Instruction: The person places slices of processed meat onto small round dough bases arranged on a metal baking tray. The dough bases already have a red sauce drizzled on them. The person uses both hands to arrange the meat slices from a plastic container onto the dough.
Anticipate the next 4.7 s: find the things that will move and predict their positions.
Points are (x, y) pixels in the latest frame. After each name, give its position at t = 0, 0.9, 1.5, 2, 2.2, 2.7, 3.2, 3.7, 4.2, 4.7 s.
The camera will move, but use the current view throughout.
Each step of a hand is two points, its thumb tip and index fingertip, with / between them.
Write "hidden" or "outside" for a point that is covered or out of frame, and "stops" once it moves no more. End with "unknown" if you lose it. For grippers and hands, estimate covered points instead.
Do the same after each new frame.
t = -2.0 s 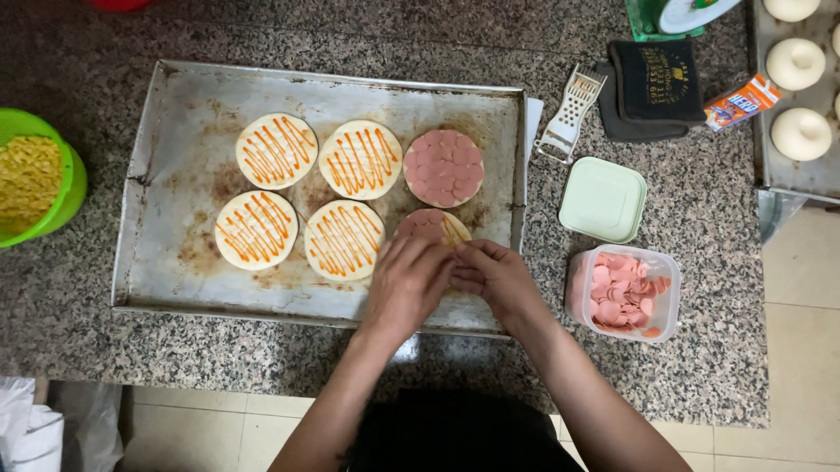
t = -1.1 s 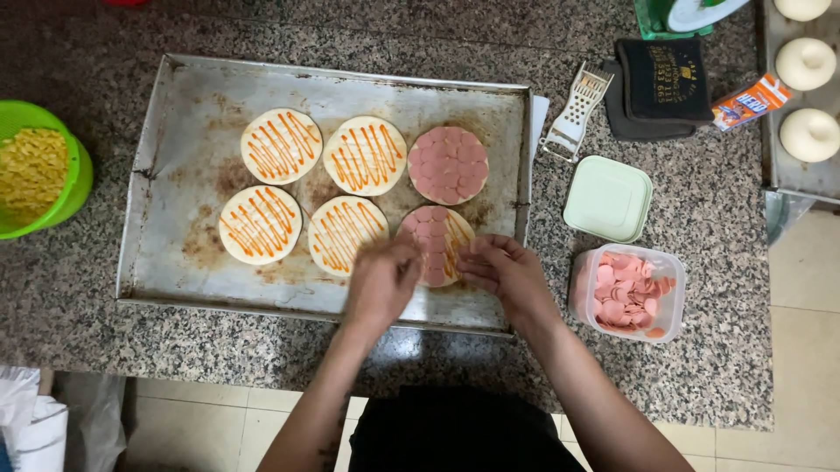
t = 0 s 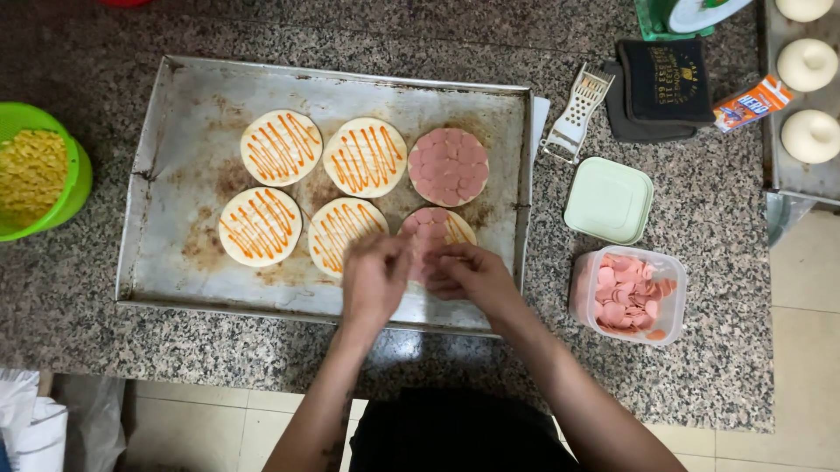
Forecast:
small stack of pink meat slices: hidden hidden hidden hidden (647, 278) (521, 259) (488, 255) (480, 257) (478, 259) (477, 263)
left hand: (414, 253)/(413, 253) (412, 234)/(400, 247) (509, 266)/(498, 267) (513, 268)/(505, 270) (523, 273)/(515, 273) (517, 274)/(525, 254) (489, 263)/(485, 252) (476, 256)/(474, 257) (476, 258)/(469, 255) (473, 268)/(473, 261)
right hand: (437, 261)/(431, 255) (488, 246)/(479, 244) (607, 311)/(612, 294) (616, 305)/(608, 300) (634, 277)/(627, 269) (532, 247)/(510, 232) (505, 245)/(481, 234) (488, 240)/(468, 236) (488, 241)/(466, 241) (474, 241)/(464, 240)

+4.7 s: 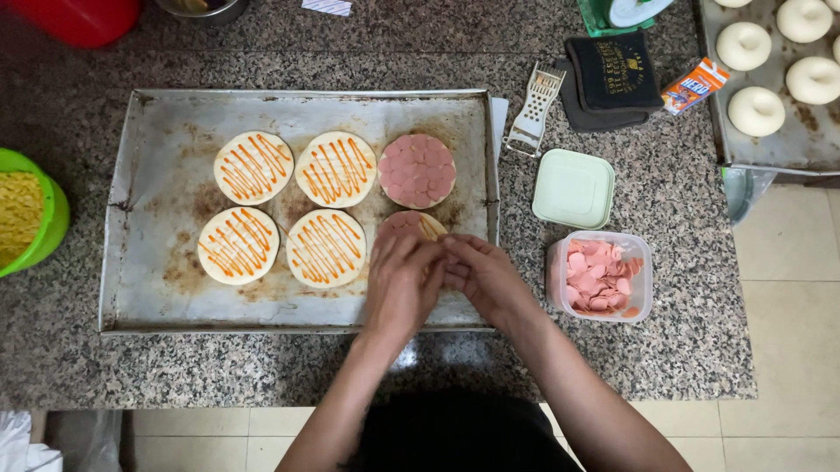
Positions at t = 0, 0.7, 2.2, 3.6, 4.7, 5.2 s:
small stack of pink meat slices: (449, 260) (444, 261) (462, 252) (455, 248) (473, 244) (468, 243)
left hand: (445, 264)/(443, 257) (394, 259)/(390, 261) (435, 245)/(435, 243) (445, 249)/(443, 244) (434, 232)/(427, 234) (443, 230)/(437, 233)
right hand: (446, 239)/(437, 239) (448, 254)/(443, 243) (465, 244)/(459, 240) (453, 247)/(449, 233) (476, 238)/(467, 240) (475, 240)/(463, 240)

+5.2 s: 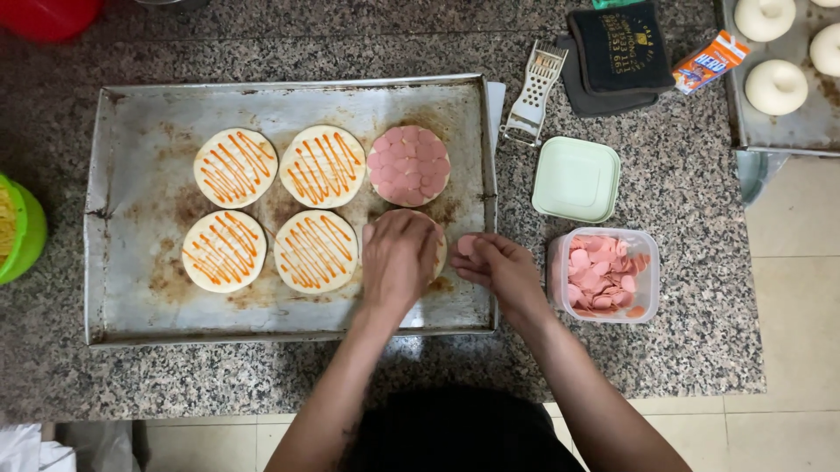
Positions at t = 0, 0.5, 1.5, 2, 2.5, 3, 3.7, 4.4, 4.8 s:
left hand: (438, 235)/(433, 238) (438, 231)/(438, 224) (430, 254)/(439, 240) (445, 245)/(449, 231) (447, 257)/(448, 257) (442, 249)/(436, 249) (445, 244)/(433, 248) (442, 268)/(432, 269) (432, 263)/(421, 267)

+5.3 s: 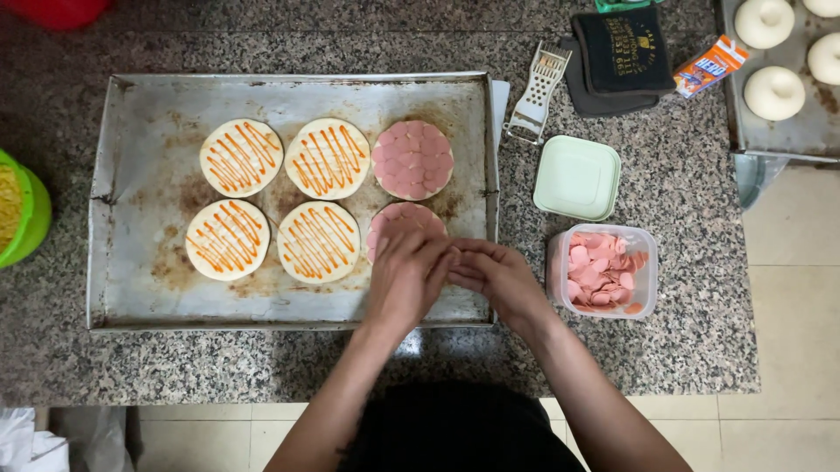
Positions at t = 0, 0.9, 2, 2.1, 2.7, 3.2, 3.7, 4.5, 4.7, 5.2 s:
left hand: (454, 257)/(450, 247) (444, 252)/(444, 251) (428, 263)/(418, 265) (427, 263)/(417, 265) (442, 249)/(442, 232) (423, 222)/(420, 224) (423, 227)/(413, 233) (471, 241)/(459, 243) (512, 260)/(500, 260) (506, 260)/(498, 261)
right hand: (463, 255)/(449, 246) (461, 250)/(449, 243) (466, 250)/(462, 243) (467, 249)/(461, 243) (446, 249)/(442, 238) (462, 240)/(452, 236) (466, 239)/(457, 236) (601, 259)/(594, 249) (565, 290)/(563, 276) (588, 274)/(585, 258)

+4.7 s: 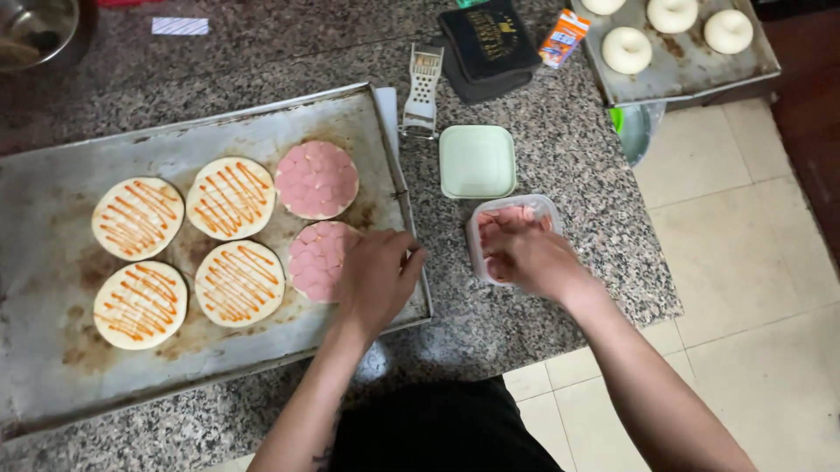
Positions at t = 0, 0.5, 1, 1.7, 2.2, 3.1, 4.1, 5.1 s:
small stack of pink meat slices: hidden (512, 237) (410, 241) (394, 239) (399, 247) (378, 262) (393, 260) (343, 286)
left hand: (425, 251)/(417, 255) (418, 253)/(413, 256) (406, 250)/(403, 231) (310, 252)/(309, 259) (342, 256)/(338, 266) (370, 259)/(365, 259) (344, 267)/(337, 271) (335, 295)/(326, 297)
right hand: (485, 267)/(482, 254) (500, 246)/(495, 233) (413, 234)/(404, 214) (389, 240)/(381, 227) (397, 249)/(391, 237) (382, 253)/(368, 238) (388, 260)/(385, 250) (354, 281)/(350, 273)

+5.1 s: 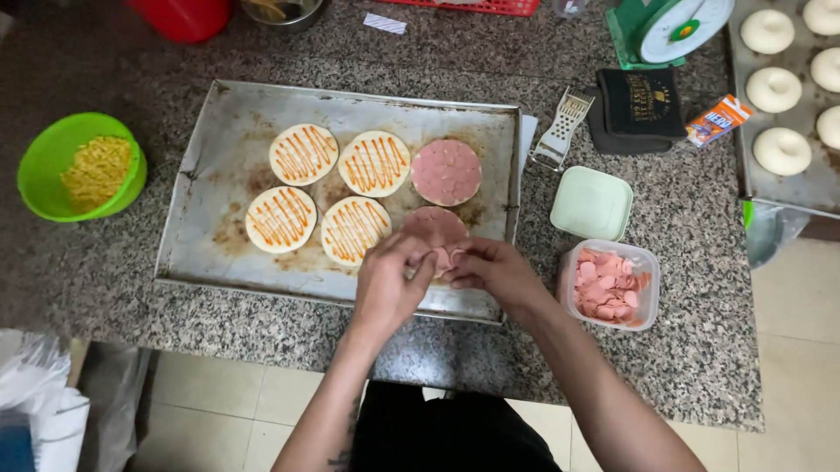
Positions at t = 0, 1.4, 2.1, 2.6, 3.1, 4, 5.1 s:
small stack of pink meat slices: (444, 258) (419, 154) (410, 150) (409, 156) (397, 166) (408, 169) (414, 162)
left hand: (438, 261)/(431, 260) (384, 126)/(380, 136) (380, 131)/(372, 141) (378, 133)/(368, 139) (387, 148)/(392, 141) (365, 144)/(365, 151) (374, 136)/(363, 145)
right hand: (452, 259)/(448, 253) (415, 151)/(409, 155) (405, 149)/(403, 149) (404, 155)/(403, 155) (403, 164)/(397, 165) (403, 167)/(402, 154) (410, 160)/(414, 153)

